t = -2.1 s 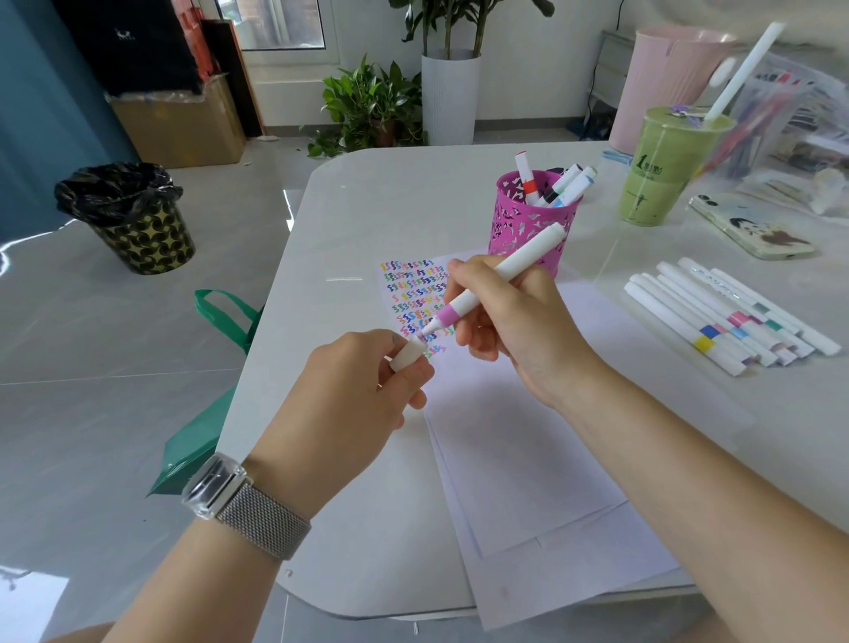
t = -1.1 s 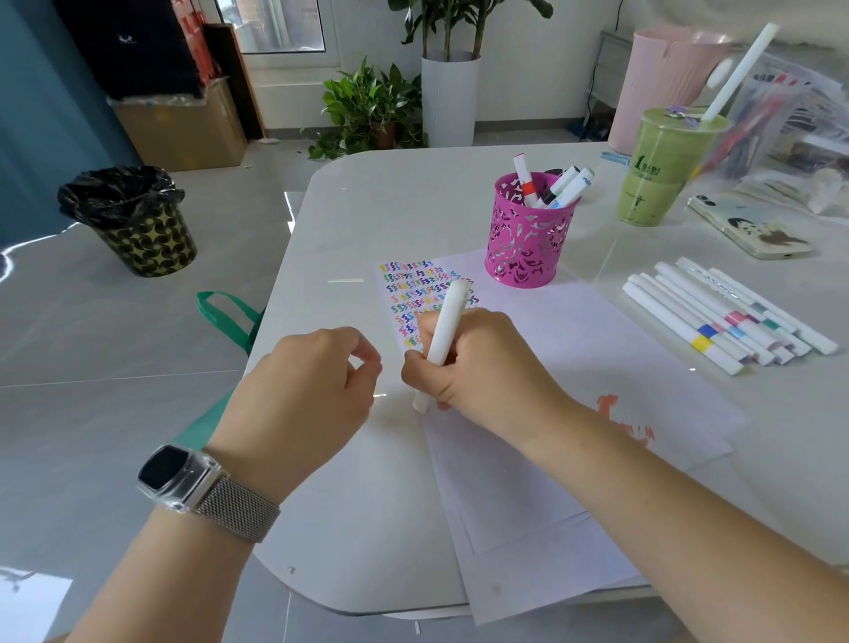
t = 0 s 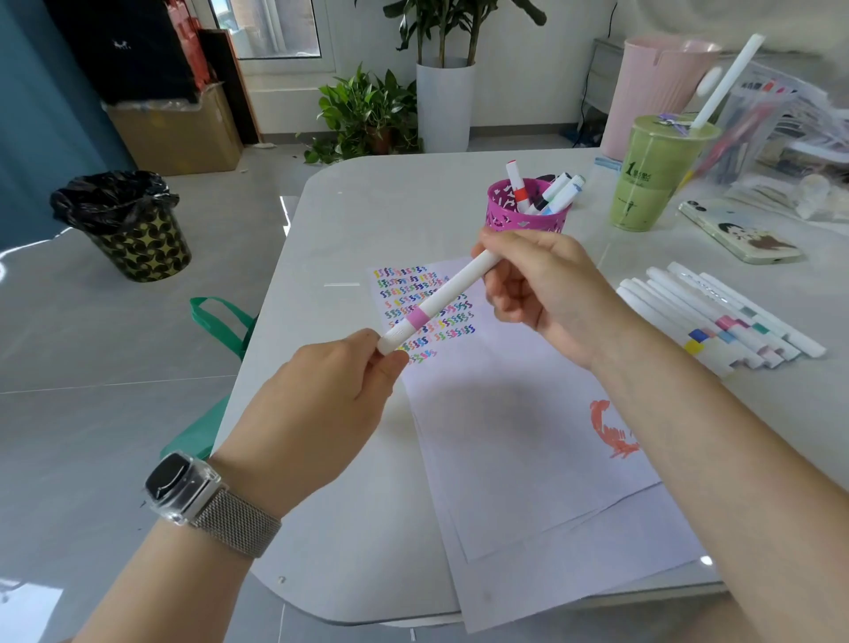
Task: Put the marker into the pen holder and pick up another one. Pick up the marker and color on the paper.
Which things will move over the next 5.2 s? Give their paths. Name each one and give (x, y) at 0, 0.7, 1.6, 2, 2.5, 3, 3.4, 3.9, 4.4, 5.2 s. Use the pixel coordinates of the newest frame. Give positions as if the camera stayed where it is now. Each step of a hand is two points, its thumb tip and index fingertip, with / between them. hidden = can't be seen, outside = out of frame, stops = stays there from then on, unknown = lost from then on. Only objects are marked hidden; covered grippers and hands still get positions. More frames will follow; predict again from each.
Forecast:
white marker with purple band: (439, 300) (549, 187) (545, 195) stops
white marker with yellow band: (675, 331) (675, 331) (675, 331) (617, 289) (521, 307) (424, 285) (413, 297) (403, 300) (435, 294) (531, 312)
left hand: (401, 347)/(385, 382) (385, 354)/(380, 349) (385, 360)/(383, 358) (384, 356)/(382, 357) (418, 354)/(401, 344) (406, 322)/(426, 362) (416, 320)/(416, 364) (421, 308)/(435, 364) (451, 332)/(456, 384) (513, 327)/(501, 394)
right hand: (478, 228)/(475, 256) (562, 166)/(547, 167) (624, 306)/(616, 272) (621, 296)/(617, 273) (500, 245)/(486, 230) (447, 252)/(447, 238) (424, 263)/(420, 280) (427, 262)/(426, 274) (426, 266)/(446, 280) (507, 268)/(517, 268)

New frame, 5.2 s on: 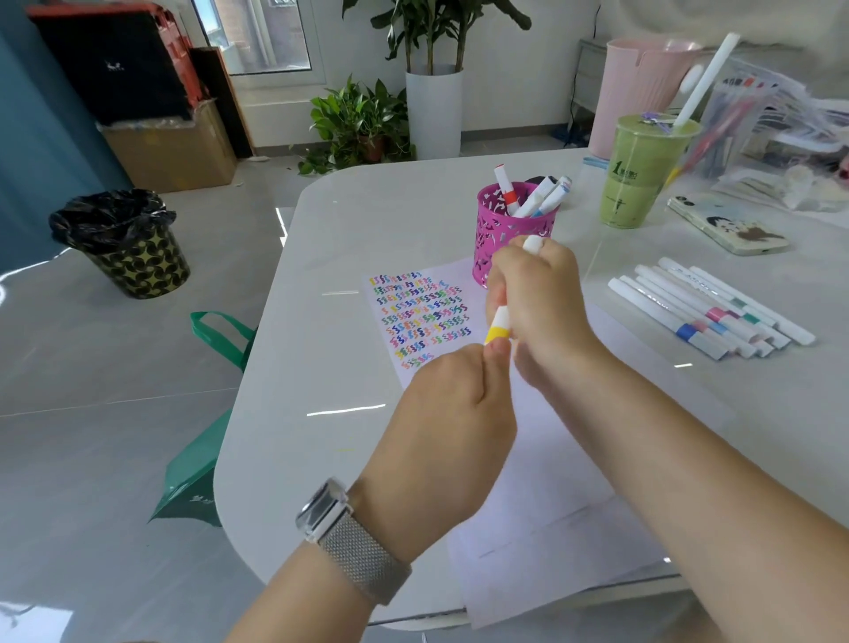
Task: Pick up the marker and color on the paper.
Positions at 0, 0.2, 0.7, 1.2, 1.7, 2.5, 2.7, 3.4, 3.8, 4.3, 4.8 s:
white marker with yellow band: (504, 314) (512, 307) (521, 316) (532, 309) (600, 259) (495, 300) (486, 304) (482, 304) (486, 300) (533, 276) (491, 299)
left hand: (504, 328)/(495, 394) (506, 314)/(496, 387) (503, 350)/(512, 407) (529, 340)/(520, 428) (483, 372)/(443, 438) (441, 406)/(395, 447) (441, 408)/(399, 448) (439, 404)/(396, 444) (438, 402)/(394, 442) (424, 364)/(410, 406) (429, 364)/(420, 395)
right hand: (498, 270)/(507, 270) (503, 270)/(516, 276) (526, 263)/(542, 263) (565, 244)/(581, 244) (593, 212)/(622, 240) (439, 313)/(460, 314) (438, 327)/(451, 324) (434, 330)/(447, 327) (436, 327)/(451, 325) (495, 229)/(499, 271) (443, 267)/(457, 312)

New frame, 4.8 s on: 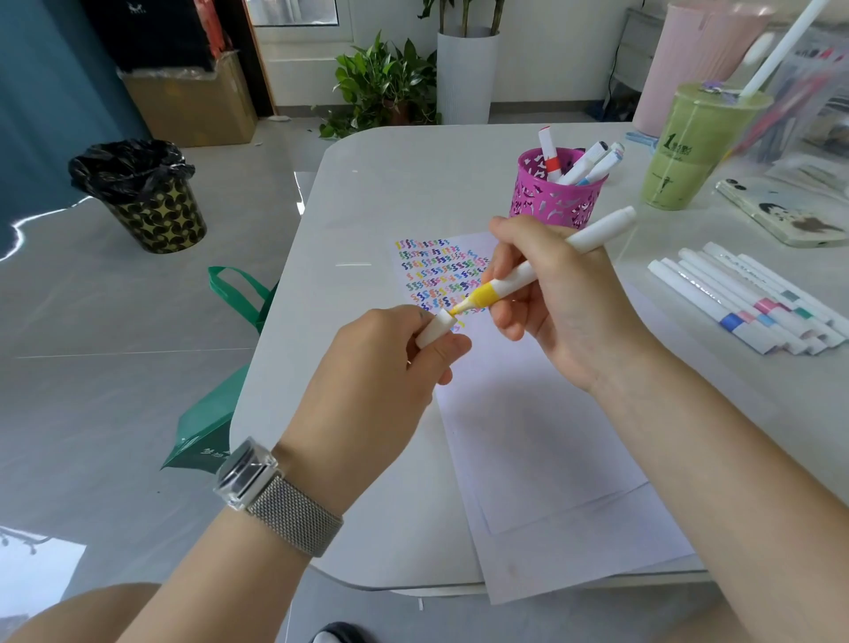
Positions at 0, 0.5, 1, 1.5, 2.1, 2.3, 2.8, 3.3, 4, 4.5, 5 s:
white marker with yellow band: (537, 265) (513, 282) (515, 280) (510, 290) (525, 296) (537, 264) (472, 270) (460, 238) (581, 164) stops
white marker with blue band: (711, 308) (711, 308) (711, 308) (711, 308) (711, 308) (711, 308) (711, 308) (711, 308) (711, 308) (711, 308) (688, 305)
left hand: (462, 331)/(450, 363) (473, 319)/(446, 335) (459, 329)/(412, 368) (463, 347)/(416, 382) (483, 344)/(426, 379) (483, 313)/(427, 343) (448, 282)/(442, 324) (431, 255)/(448, 299) (431, 329)/(443, 327) (447, 338)/(472, 305) (443, 334)/(478, 303)
right hand: (485, 228)/(499, 276) (482, 265)/(494, 300) (473, 292)/(524, 310) (466, 310)/(501, 318) (480, 311)/(523, 315) (484, 240)/(538, 287) (514, 231)/(505, 220) (469, 267)/(464, 254) (583, 166)/(573, 125) (704, 264)/(678, 251) (679, 308)/(676, 299)

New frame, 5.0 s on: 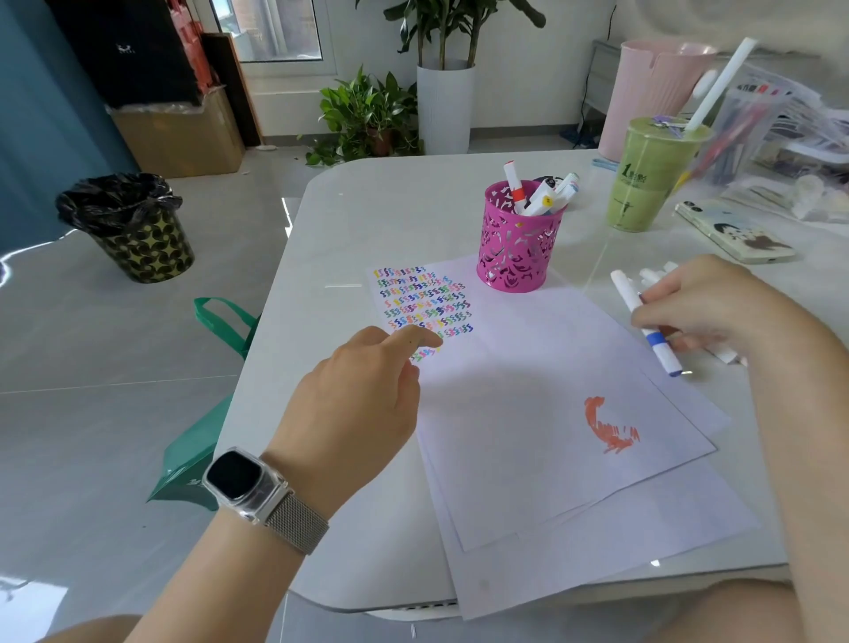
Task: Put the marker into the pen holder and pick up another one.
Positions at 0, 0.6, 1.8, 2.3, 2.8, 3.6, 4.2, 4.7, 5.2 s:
white marker with blue band: (646, 323) (450, 291) (494, 320) (560, 279) (522, 266) (516, 274) (493, 295) (489, 297) (483, 300)
left hand: (416, 360)/(448, 329) (429, 323)/(412, 361) (512, 339)/(470, 408) (470, 347)/(436, 417) (429, 346)/(373, 397) (423, 357)/(375, 401) (419, 378)/(369, 412) (421, 373)/(373, 412) (418, 371)/(369, 408)
right hand: (639, 326)/(637, 318) (427, 274)/(450, 295) (473, 281)/(505, 289) (528, 226)/(563, 256) (483, 254)/(505, 255) (468, 268)/(479, 294) (457, 302)/(479, 320) (452, 311)/(477, 324) (450, 315)/(477, 324)

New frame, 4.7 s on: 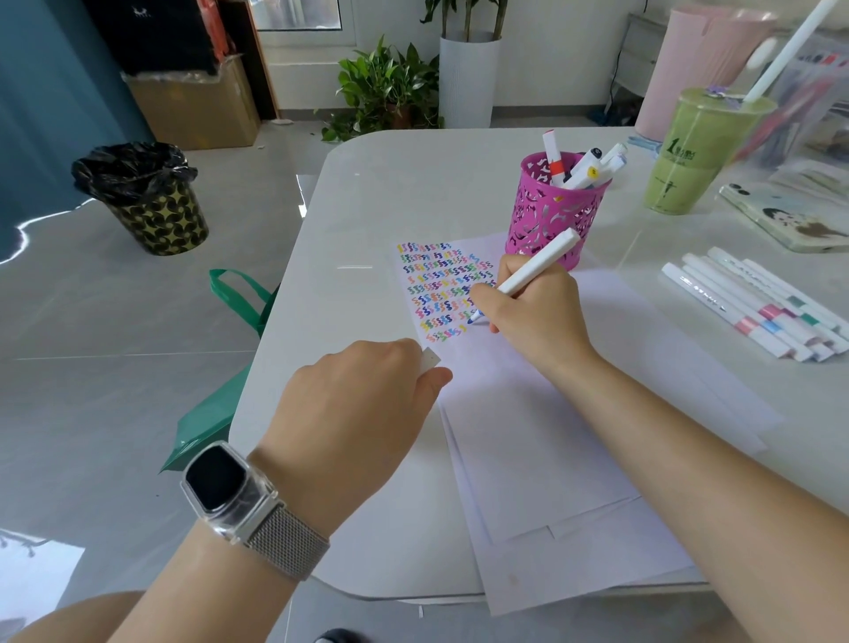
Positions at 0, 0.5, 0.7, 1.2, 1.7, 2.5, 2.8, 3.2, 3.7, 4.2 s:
white marker with blue band: (525, 274) (520, 277) (521, 276) (630, 229) (600, 277) (560, 296) (548, 299) (512, 328) (503, 320) (523, 328)
left hand: (452, 353)/(399, 392) (449, 350)/(396, 387) (449, 351)/(396, 390) (469, 358)/(405, 390) (465, 354)/(402, 385) (477, 347)/(423, 375) (487, 345)/(478, 344) (475, 374)/(482, 371) (411, 336)/(396, 316) (467, 374)/(461, 356)
right hand: (480, 290)/(507, 305) (478, 294)/(508, 304) (480, 292)/(509, 304) (539, 219)/(562, 251) (539, 257)/(523, 284) (500, 282)/(535, 321) (503, 281)/(544, 318) (469, 333)/(523, 351) (479, 329)/(513, 337) (477, 324)/(511, 351)

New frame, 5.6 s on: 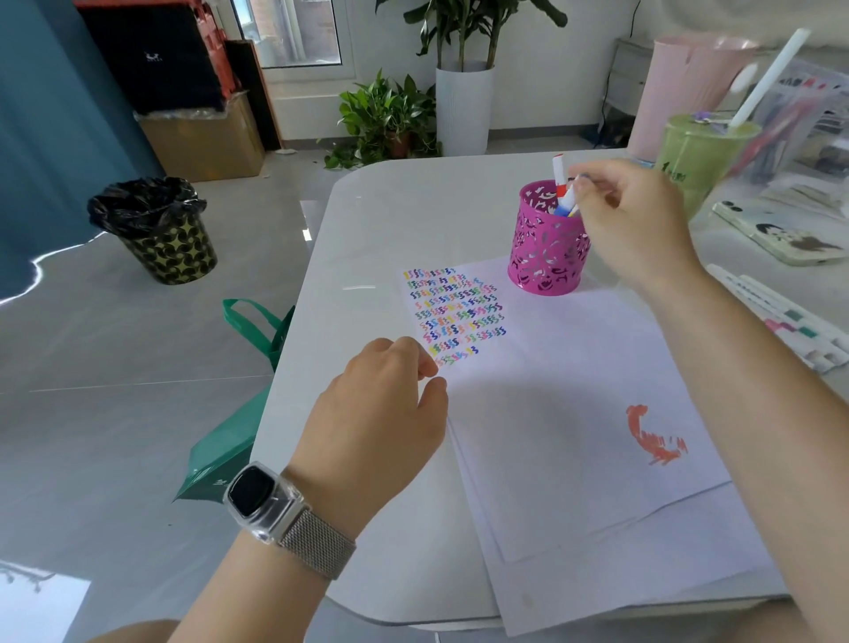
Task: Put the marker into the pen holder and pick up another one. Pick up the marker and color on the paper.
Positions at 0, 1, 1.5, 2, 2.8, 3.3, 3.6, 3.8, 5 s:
white marker with coral pink band: hidden (647, 301) (529, 311) (556, 302) (708, 265) (620, 274) (535, 301) (544, 305) (537, 312)
left hand: (440, 372)/(437, 365) (452, 370)/(449, 372) (493, 324)/(505, 388) (508, 353)/(470, 371) (534, 468)/(506, 501) (531, 399)/(489, 443) (527, 393)/(477, 431) (516, 405)/(473, 446) (514, 423)/(475, 443)
right hand: (582, 178)/(565, 163) (635, 300)/(633, 308) (457, 284)/(523, 296) (540, 218)/(531, 301) (674, 239)/(724, 244) (625, 229)/(570, 260) (501, 265)/(485, 298) (491, 306)/(505, 316) (492, 325)/(506, 328)

